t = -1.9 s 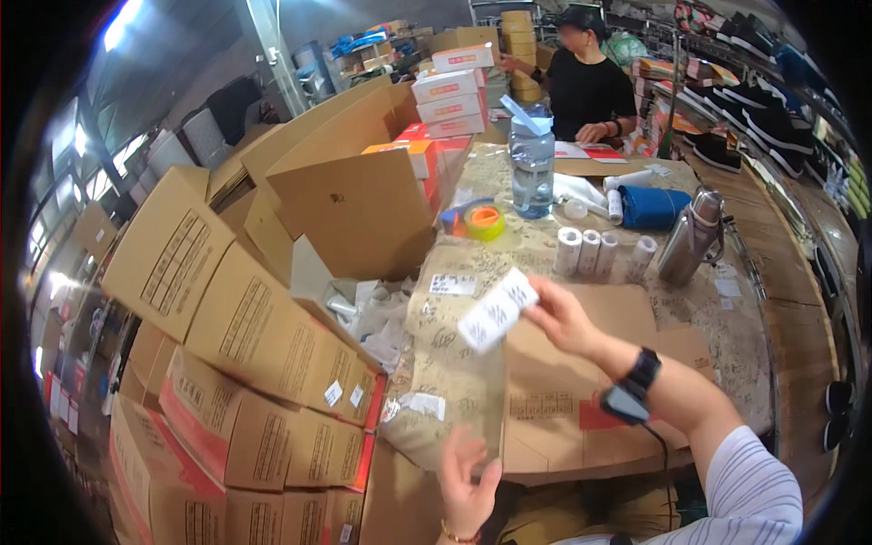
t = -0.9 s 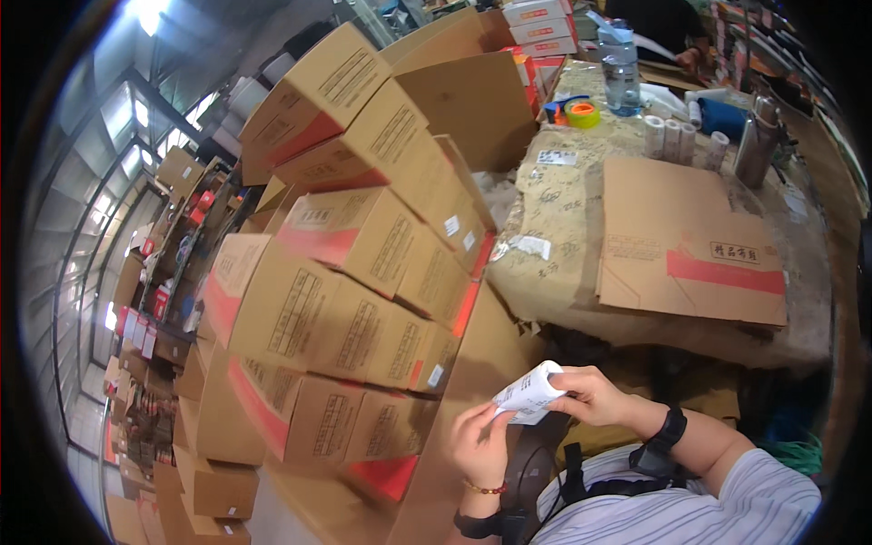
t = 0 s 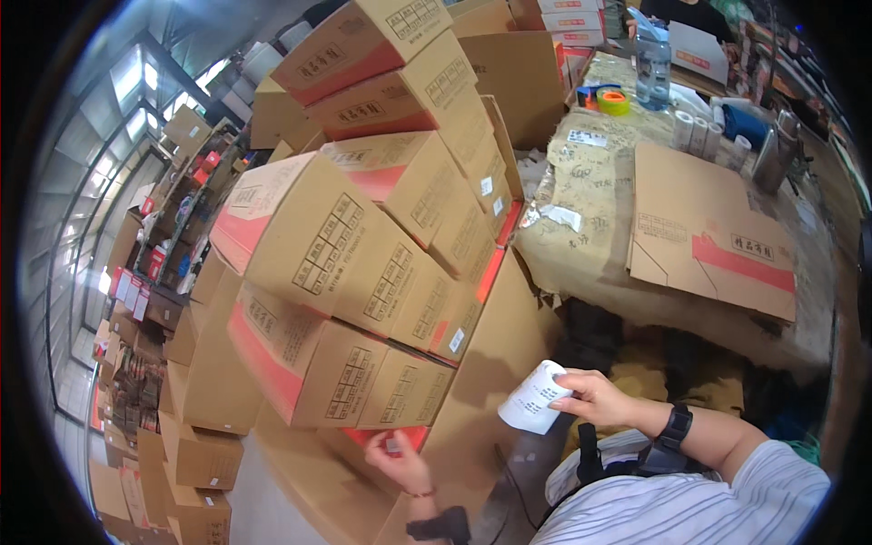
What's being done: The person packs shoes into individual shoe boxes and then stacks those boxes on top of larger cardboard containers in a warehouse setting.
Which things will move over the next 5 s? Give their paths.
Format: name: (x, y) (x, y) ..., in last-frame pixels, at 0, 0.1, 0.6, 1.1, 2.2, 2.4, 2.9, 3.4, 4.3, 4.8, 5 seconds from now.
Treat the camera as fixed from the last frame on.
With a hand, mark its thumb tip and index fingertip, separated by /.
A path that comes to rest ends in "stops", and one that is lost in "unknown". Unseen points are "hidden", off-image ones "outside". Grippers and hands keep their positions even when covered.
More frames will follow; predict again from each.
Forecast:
white label roll: (537, 395) (531, 402) (530, 416) (532, 407) (546, 405) (547, 401) (544, 406) (545, 402) (691, 263) (710, 237) (735, 254)
left hand: (407, 434)/(386, 432) (464, 432)/(438, 417) (518, 424)/(508, 420) (525, 418)/(481, 393) (354, 414)/(344, 406) (341, 419)/(328, 412) (326, 424)/(311, 421) (308, 447)/(298, 446) (674, 287)/(691, 257) (706, 236)/(704, 227) (738, 221)/(734, 225)
right hand: (552, 408)/(549, 396) (547, 418)/(544, 404) (540, 429)/(539, 410) (542, 421)/(542, 402) (553, 407)/(552, 393) (556, 401)/(557, 392) (553, 403)/(553, 399) (552, 397)/(551, 395) (696, 281)/(690, 268) (723, 251)/(728, 238) (734, 238)/(736, 236)

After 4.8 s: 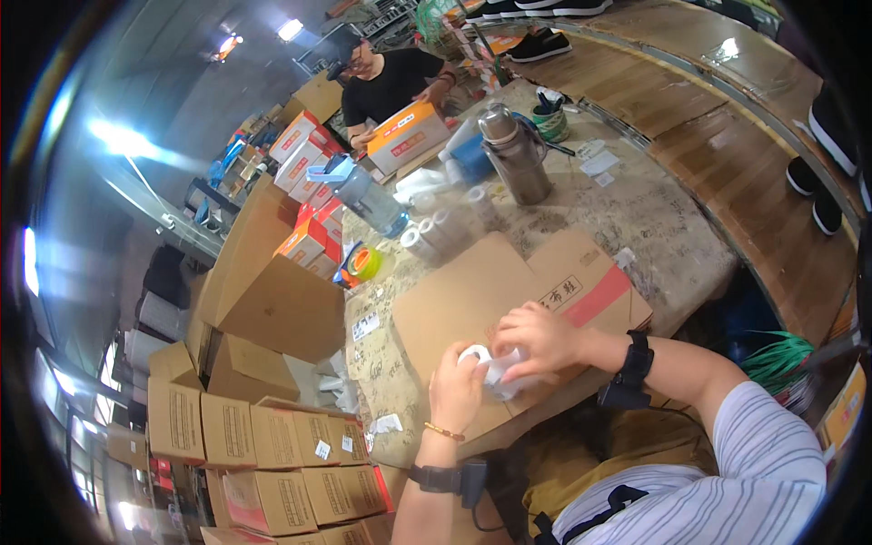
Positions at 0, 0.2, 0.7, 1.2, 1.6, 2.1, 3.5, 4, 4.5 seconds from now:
white label roll: (484, 365) (511, 369) (470, 319) (402, 263) stops
white backing paper scrap: hidden hidden (562, 324) (574, 354) (498, 324) hidden hidden hidden hidden
brown shoe box with red stripe: (518, 307) (518, 307) (518, 307) (518, 307) (518, 307) (518, 307) (505, 335) (508, 333) (480, 323)
left hand: (483, 363)/(477, 354) (490, 337)/(496, 334) (428, 303)/(444, 299) (406, 261)/(399, 258) (505, 337)/(497, 295) (336, 368)/(336, 384) (440, 421)/(428, 411) (435, 436)/(404, 415) (363, 402)/(363, 361)
right hand: (505, 364)/(501, 348) (499, 354)/(504, 344) (562, 315)/(567, 314) (575, 324)/(577, 326) (503, 288)/(501, 276) (504, 328)/(499, 316) (612, 362)/(614, 306) (601, 354)/(614, 302) (602, 278)/(585, 226)

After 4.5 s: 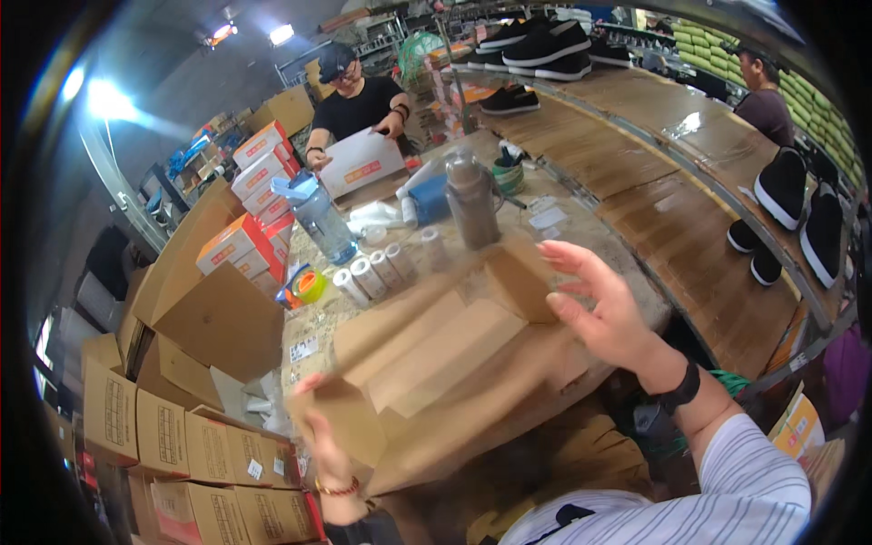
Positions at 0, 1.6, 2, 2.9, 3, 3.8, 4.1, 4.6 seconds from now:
brown shoe box with red stripe: (436, 347) (464, 370) (451, 352) (438, 352) (439, 353) (410, 356) stops
black slip-on shoe: (744, 236) (744, 236) (744, 236) (716, 249) (712, 246) (522, 326) (470, 344) (425, 394)
black slip-on shoe: (766, 266) (766, 266) hidden hidden hidden (589, 275) (575, 331) (436, 279)
left hand: (312, 416)/(311, 377) (430, 389)/(411, 361) (408, 389)/(391, 367) (400, 399)/(378, 389) (402, 398)/(380, 388) (512, 381)/(487, 345) (431, 399)/(433, 374) (336, 385)/(308, 369)
right hand: (553, 313)/(544, 267) (567, 306)/(567, 307) (714, 232)/(719, 237) (720, 245)/(726, 257) (715, 246)/(721, 258) (623, 338)/(573, 320) (566, 337)/(538, 337) (465, 297)/(460, 266)

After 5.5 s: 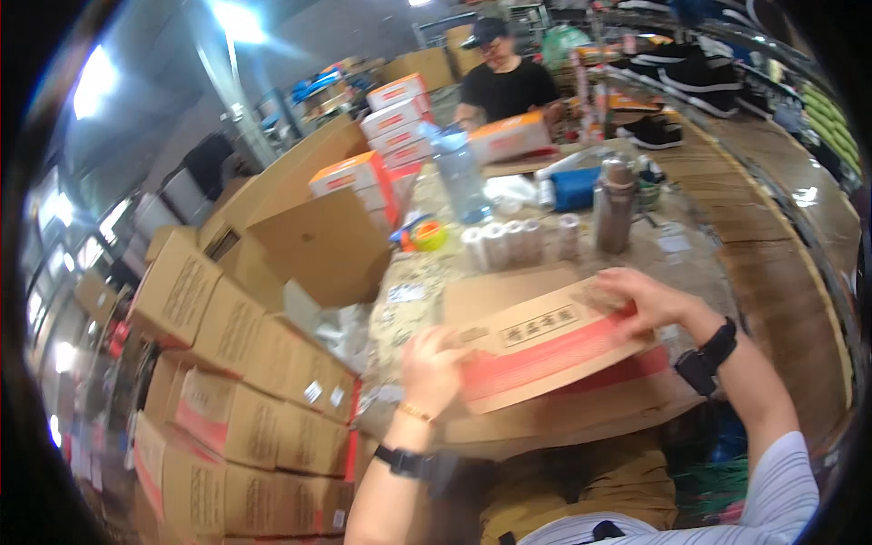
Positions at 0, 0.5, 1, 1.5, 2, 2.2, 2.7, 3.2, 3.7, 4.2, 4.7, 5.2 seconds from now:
brown shoe box with red stripe: (545, 343) (546, 341) (532, 332) (94, 179) (133, 240) (135, 232) stops
flat brown shoe box with red stripe: (586, 398) (586, 398) (586, 398) (586, 398) (586, 398) (586, 398) (586, 398) (567, 357) (566, 353) (556, 357) (502, 377) (469, 405)
stack of flat white shoe boxes: hidden hidden hidden hidden hidden hidden hidden hidden (650, 331) (641, 333) (621, 352) (618, 400)
white and orange shoe box: hidden hidden hidden hidden hidden hidden hidden hidden hidden hidden (616, 349) (613, 399)
left hand: (461, 360)/(468, 348) (528, 396)/(518, 323) (530, 402)/(438, 378) (149, 252)/(102, 238) (92, 245)/(94, 242) (150, 263)/(109, 258) (536, 430)/(540, 421) (458, 418)/(438, 402) (424, 404)/(422, 400) (422, 409)/(419, 406) (389, 436)/(391, 427) (368, 466)/(372, 453)
right hand: (618, 335)/(597, 284) (608, 364)/(576, 308) (642, 339)/(623, 293) (546, 376)/(535, 362) (589, 401)/(583, 397) (570, 411)/(564, 405) (659, 417)/(654, 410) (628, 411)/(657, 365) (619, 406)/(648, 369) (623, 375)/(638, 369) (640, 342)/(648, 338) (647, 410)/(656, 385)

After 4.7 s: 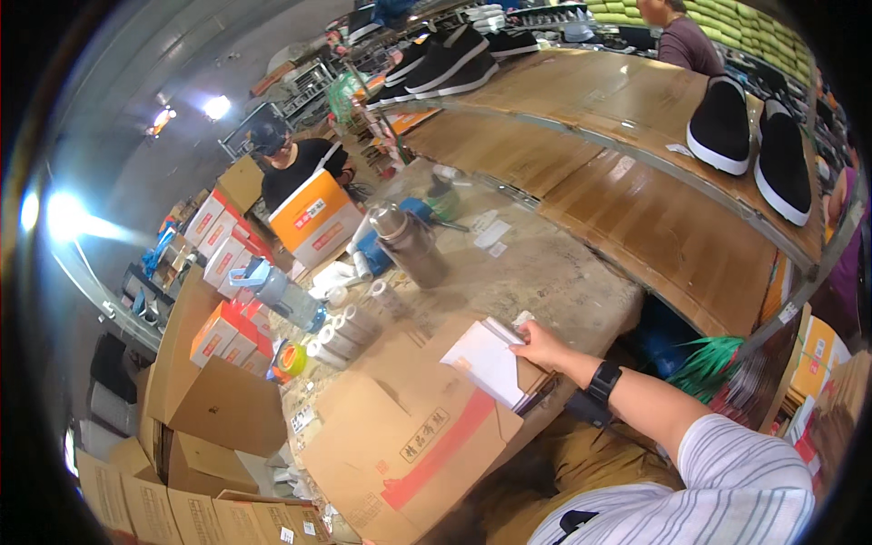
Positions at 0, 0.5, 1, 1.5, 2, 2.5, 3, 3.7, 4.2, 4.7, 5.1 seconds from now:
flat brown shoe box with red stripe: (406, 450) (395, 486) (367, 463) (366, 444) (351, 473) (334, 478) (308, 472) stops
stack of flat white shoe boxes: (497, 362) (516, 408) (538, 374) (558, 375) (552, 379) (493, 395) (471, 399) (502, 405) stops
white and orange shoe box: (490, 362) (505, 411) (537, 373) (560, 371) (552, 376) (491, 387) (472, 391) (432, 374) (411, 371) (418, 375) (437, 381)
left hand: (365, 539)/(364, 531) outside outside (424, 516)/(427, 507) (444, 536)/(440, 532) (438, 510)/(440, 505) (429, 484)/(398, 475) (387, 470)/(364, 456) (309, 386)/(340, 376) (386, 398)/(335, 372) (397, 400)/(365, 370)
right hand: (506, 344)/(516, 332) (548, 398)/(546, 370) (620, 330)/(615, 312) (647, 330)/(639, 311) (639, 327)/(628, 307) (567, 325)/(558, 306) (564, 379)/(560, 331) (557, 343)/(535, 313) (444, 343)/(438, 328) (457, 302)/(454, 259) (465, 334)/(448, 293)

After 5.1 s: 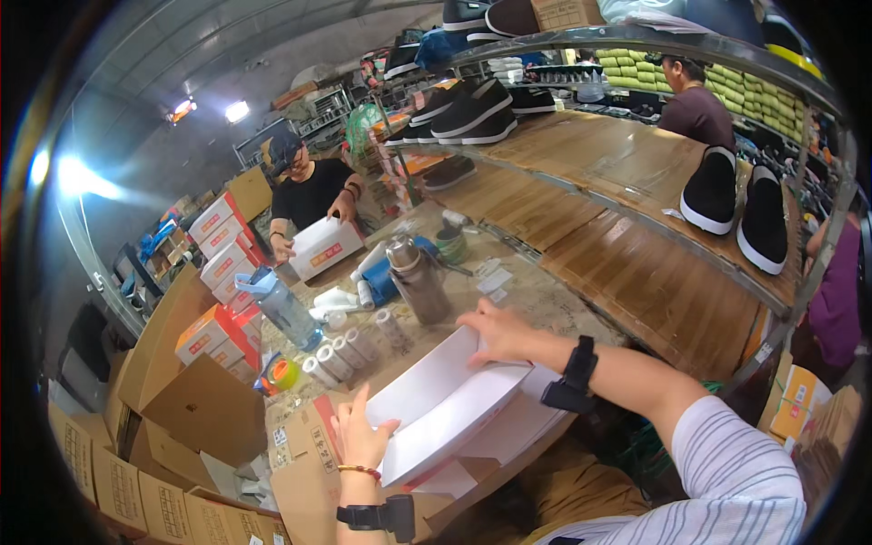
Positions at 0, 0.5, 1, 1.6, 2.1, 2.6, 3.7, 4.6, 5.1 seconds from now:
white and orange shoe box: (443, 402) (478, 414) (487, 415) (421, 411) (421, 411) (421, 411) (427, 405) outside hidden
black slip-on shoe with white sole: (710, 191) (710, 191) (705, 196) (516, 389) (458, 408) (453, 433) hidden hidden hidden
black slip-on shoe with white sole: (763, 221) (763, 221) (759, 188) (573, 326) (545, 361) (430, 402) hidden hidden hidden
left hand: (395, 421)/(367, 389) (415, 442)/(396, 416) (433, 442)/(417, 416) (494, 448)/(481, 427) (443, 452)/(446, 435) (373, 436)/(352, 407) (447, 465)/(420, 410) outside unknown
right hand: (468, 365)/(456, 327) (500, 284)/(510, 275) (699, 171)/(717, 168) (541, 268)/(520, 266) (538, 355)/(513, 354) (470, 391)/(465, 380) (502, 408)/(465, 375) outside outside

